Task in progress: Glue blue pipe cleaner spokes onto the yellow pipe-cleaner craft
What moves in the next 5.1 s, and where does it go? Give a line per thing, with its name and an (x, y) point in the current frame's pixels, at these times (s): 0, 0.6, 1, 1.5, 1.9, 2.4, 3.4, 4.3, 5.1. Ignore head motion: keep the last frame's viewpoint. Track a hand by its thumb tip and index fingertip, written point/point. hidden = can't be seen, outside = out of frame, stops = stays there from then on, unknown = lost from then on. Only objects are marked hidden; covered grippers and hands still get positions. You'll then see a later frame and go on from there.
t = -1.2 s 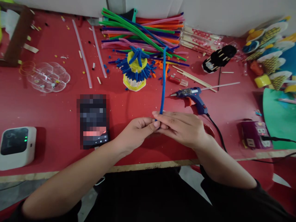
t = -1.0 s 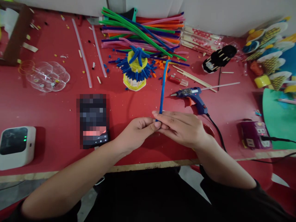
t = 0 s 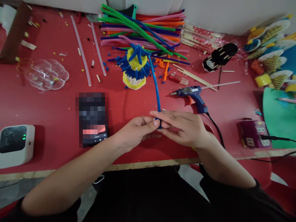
long blue pipe cleaner: (156, 86) (157, 86) (158, 84) (155, 85) (157, 84) (159, 89) (158, 82) (226, 107) (170, 92)
scissors with yellow and red handles: (209, 129) (209, 129) (209, 129) (209, 129) (209, 129) hidden hidden (203, 128) (192, 142)
bunch of short blue pipe cleaner pieces: hidden hidden (155, 118) (158, 121) (160, 123) (162, 127) hidden (157, 120) (156, 122)
left hand: (165, 121)/(166, 129) (166, 120)/(166, 129) (166, 120)/(167, 126) (166, 120)/(165, 126) (167, 122)/(165, 127) (169, 126)/(173, 134) (164, 123)/(167, 128) (156, 125)/(159, 131) (158, 127)/(160, 134)
right hand: (159, 126)/(149, 116) (158, 125)/(149, 117) (157, 125)/(150, 115) (159, 123)/(149, 118) (157, 124)/(149, 118) (159, 128)/(153, 123) (160, 125)/(152, 120) (196, 134)/(208, 136) (184, 152)/(200, 153)

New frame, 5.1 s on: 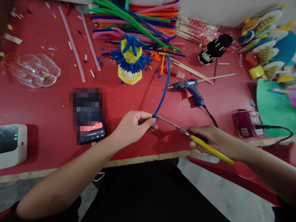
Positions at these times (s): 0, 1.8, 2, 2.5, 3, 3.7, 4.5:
long blue pipe cleaner: (166, 85) (166, 85) (166, 85) (165, 81) (163, 53) (145, 71) (144, 75)
bunch of short blue pipe cleaner pieces: (154, 116) (144, 104) (142, 102) (140, 102) (149, 108) (147, 108) hidden
left hand: (155, 121)/(158, 128) (148, 106)/(151, 112) (147, 104)/(150, 109) (144, 102)/(147, 106) (154, 109)/(157, 113) (156, 109)/(156, 113) (159, 114)/(153, 118)
right hand: (182, 145)/(197, 145) (197, 124)/(192, 126) (173, 111)/(169, 112) (159, 99)/(150, 100) (162, 94)/(152, 103) (151, 115)/(143, 110) (148, 116)/(140, 113)

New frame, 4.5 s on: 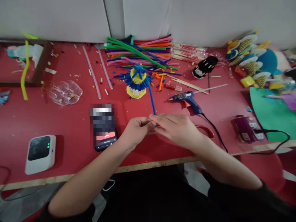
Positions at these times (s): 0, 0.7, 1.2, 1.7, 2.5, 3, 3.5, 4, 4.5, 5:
long blue pipe cleaner: (150, 93) (157, 95) (161, 76) (153, 97) (149, 97) (150, 100) (155, 99) stops
scissors with yellow and red handles: (203, 130) (203, 130) (203, 130) (196, 135) (187, 140) (179, 128) (194, 128) stops
bunch of short blue pipe cleaner pieces: hidden hidden (155, 125) (147, 131) (144, 124) (148, 127) hidden hidden hidden hidden
left hand: (164, 122)/(159, 125) (163, 129)/(164, 133) (162, 130)/(158, 136) (151, 135)/(151, 136) (149, 126)/(149, 129) (152, 129)/(151, 130) (160, 127)/(159, 130) (162, 129)/(161, 131) (160, 127)/(160, 129) (163, 129)/(160, 131)
right hand: (155, 124)/(147, 121) (156, 136)/(151, 122) (192, 128)/(187, 125) unknown

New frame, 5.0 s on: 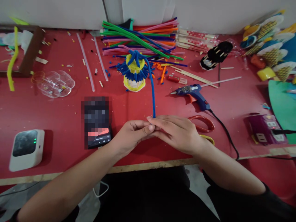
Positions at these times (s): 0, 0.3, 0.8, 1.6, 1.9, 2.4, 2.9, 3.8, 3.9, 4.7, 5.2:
long blue pipe cleaner: (153, 88) (153, 87) (154, 88) (157, 77) (160, 79) (156, 73) (148, 88) (158, 87) (156, 87) (158, 78) (153, 76)
scissors with yellow and red handles: (200, 127) (200, 127) (184, 127) (192, 145) (190, 146) (190, 146) (183, 129) (195, 119) stops
bunch of short blue pipe cleaner pieces: hidden hidden (153, 125) (150, 124) (150, 125) (151, 127) (142, 118) (141, 118) (145, 119) (151, 124) (150, 123)
left hand: (160, 127)/(158, 129) (161, 127)/(159, 129) (155, 129)/(160, 132) (155, 129)/(155, 136) (154, 129)/(156, 138) (154, 131)/(155, 141) (149, 119)/(150, 124) (150, 119)/(148, 123) (151, 121)/(152, 126) (158, 127)/(159, 133) (156, 126)/(155, 133)
right hand: (153, 129)/(146, 123) (152, 130)/(144, 124) (202, 137)/(194, 133) (187, 153)/(199, 161) (183, 156)/(200, 157) (180, 151)/(199, 155) (192, 135)/(190, 128) (161, 104)/(157, 109) (158, 106)/(153, 111) (152, 132)/(149, 121) (150, 133)/(142, 120)

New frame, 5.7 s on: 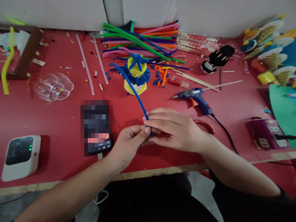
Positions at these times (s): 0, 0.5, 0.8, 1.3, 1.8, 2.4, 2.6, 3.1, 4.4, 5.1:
long blue pipe cleaner: (136, 94) (136, 94) (140, 83) (152, 78) (154, 69) (151, 77) (155, 65) (154, 92) (156, 99) (156, 99)
scissors with yellow and red handles: (202, 127) (202, 127) (184, 132) (192, 134) (191, 142) (186, 142) (185, 141) (189, 145) (205, 141) (205, 141)
bunch of short blue pipe cleaner pieces: (149, 129) (149, 128) (148, 128) (149, 128) (149, 127) (148, 128) (148, 128) (151, 131) (154, 136) (151, 130)
left hand: (155, 127)/(158, 132) (158, 130)/(159, 134) (155, 131)/(158, 135) (152, 130)/(155, 140) (152, 131)/(154, 137) (150, 131)/(154, 135) (150, 131)/(153, 136) (153, 135)/(155, 144) (162, 137)/(161, 146) (159, 134)/(157, 140)
right hand: (149, 136)/(143, 128) (151, 134)/(141, 122) (188, 135)/(185, 131) (197, 138)/(195, 136) (185, 152)/(197, 150) (186, 150)/(188, 146) (187, 149)/(190, 145) (193, 148)/(195, 151) (155, 142)/(151, 136) (152, 135)/(153, 124)

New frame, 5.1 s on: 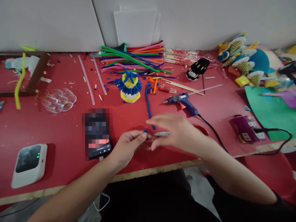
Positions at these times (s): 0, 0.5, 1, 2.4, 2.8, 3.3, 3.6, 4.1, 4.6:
long blue pipe cleaner: (148, 105) (147, 102) (144, 98) (179, 92) (174, 92) (172, 92) (170, 94) (163, 111) (155, 101)
bunch of short blue pipe cleaner pieces: (145, 132) (140, 128) (145, 133) (137, 120) (133, 121) stops
left hand: (151, 134)/(151, 140) (146, 128)/(146, 132) (150, 133)/(152, 137) (135, 123)/(135, 117) (128, 124)/(128, 121) (128, 122)/(131, 124) (133, 122)/(138, 119) (157, 132)/(153, 133) (158, 133)/(150, 125)
right hand: (147, 136)/(147, 127) (153, 119)/(155, 123) (145, 128)/(150, 131) (156, 121)/(158, 121) (156, 121)/(158, 122) (154, 122)/(157, 123) (154, 122)/(157, 124) (155, 123)/(158, 132) (150, 131)/(154, 123)

